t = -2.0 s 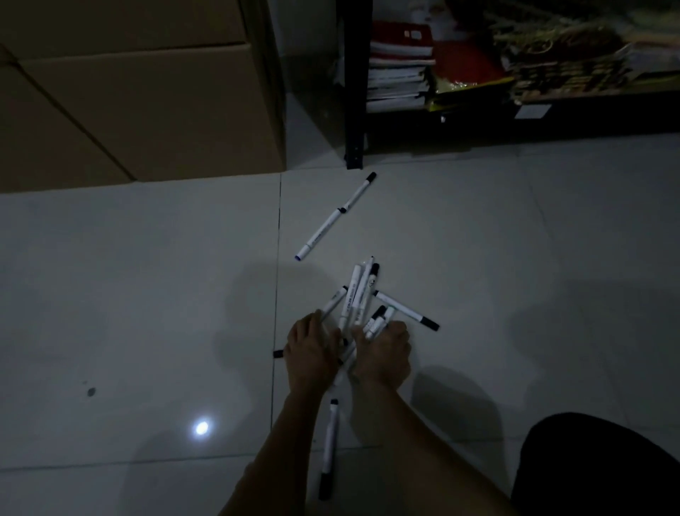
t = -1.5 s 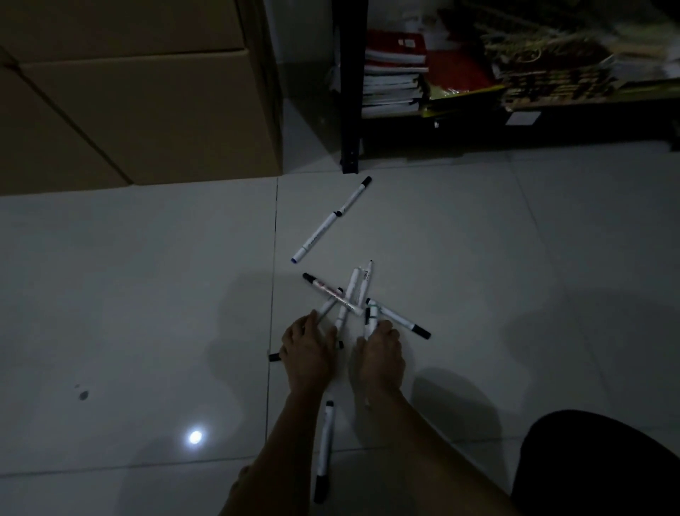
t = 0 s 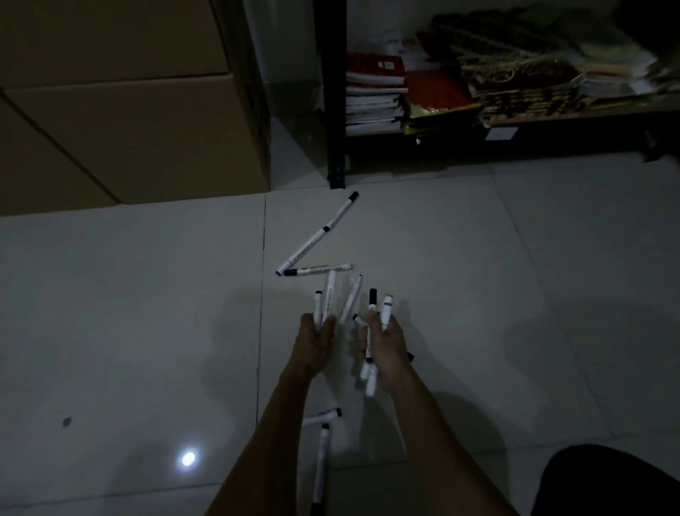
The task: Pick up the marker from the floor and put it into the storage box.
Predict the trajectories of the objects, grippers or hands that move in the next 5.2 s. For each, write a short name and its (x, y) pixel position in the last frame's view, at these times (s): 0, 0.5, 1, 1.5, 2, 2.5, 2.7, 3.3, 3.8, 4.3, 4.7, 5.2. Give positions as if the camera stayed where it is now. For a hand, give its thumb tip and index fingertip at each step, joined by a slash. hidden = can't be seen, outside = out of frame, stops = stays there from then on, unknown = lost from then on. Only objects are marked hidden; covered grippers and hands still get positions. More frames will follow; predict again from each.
bunch of white markers: (325, 303) (329, 123) hidden hidden hidden hidden hidden hidden hidden hidden hidden hidden
bunch of white markers: (376, 338) (453, 208) hidden hidden hidden hidden hidden hidden hidden hidden hidden hidden
pair of white markers: (322, 447) (322, 447) (322, 447) (322, 447) (322, 447) (322, 447) (322, 447) (322, 447) (322, 447) (322, 447) (322, 447) (323, 423)
pair of white markers: (359, 320) (359, 320) (359, 320) (359, 320) (359, 320) (359, 320) (359, 320) (359, 320) (359, 320) (359, 320) (359, 320) (371, 353)
left hand: (332, 317)/(326, 323) (348, 151)/(361, 140) unknown
right hand: (368, 311)/(365, 324) (432, 138)/(413, 164) unknown

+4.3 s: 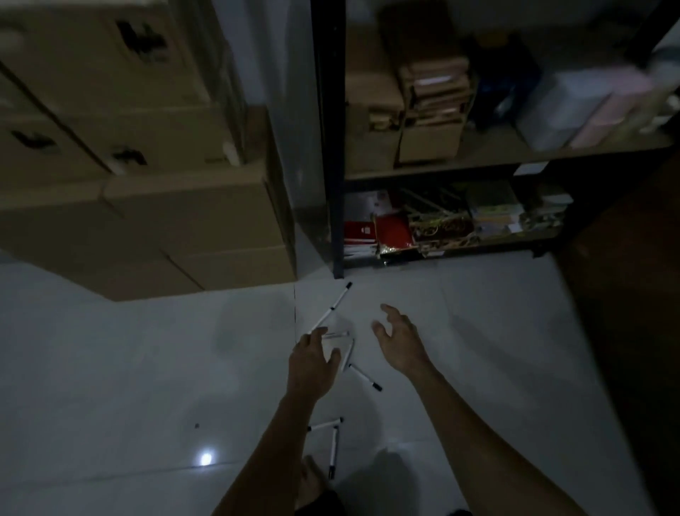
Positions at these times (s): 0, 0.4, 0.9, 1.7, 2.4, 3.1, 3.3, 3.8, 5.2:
pair of white markers: (331, 438) (331, 438) (334, 429) (333, 427) (314, 379) (322, 328) (334, 306) (371, 174) outside
pair of white markers: (362, 375) (362, 375) (357, 393) (342, 375) (343, 364) (355, 334) (368, 314) (417, 214) outside
left hand: (336, 350)/(325, 329) (337, 399)/(319, 384) (342, 433)/(327, 419) (332, 425)/(325, 428) (314, 377)/(312, 380) (333, 324)/(331, 327) (343, 302)/(343, 310) (373, 216)/(372, 228) outside
right hand: (376, 322)/(382, 306) (355, 368)/(362, 354) (353, 378)/(361, 376) (338, 363)/(355, 357) (337, 363)/(349, 357) (354, 324)/(354, 335) (368, 306)/(366, 317) (404, 221)/(404, 239) outside

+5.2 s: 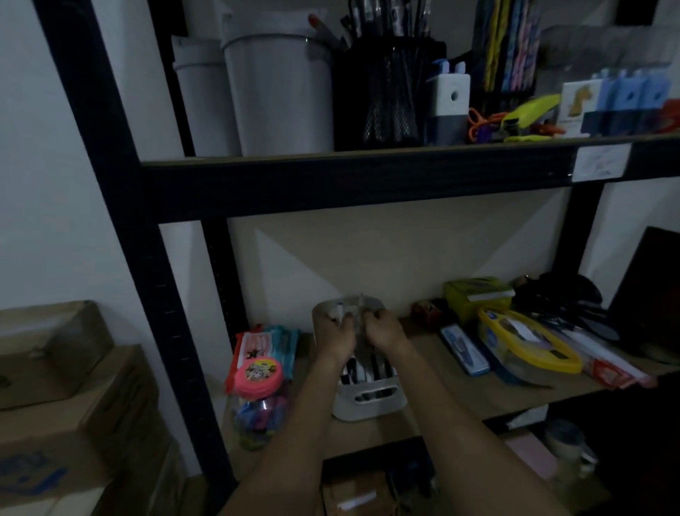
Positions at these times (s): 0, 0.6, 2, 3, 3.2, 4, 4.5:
left hand: (347, 311)/(331, 304) (337, 328)/(332, 318) outside outside outside outside outside
right hand: (365, 311)/(365, 320) (354, 321)/(348, 325) outside outside outside outside outside

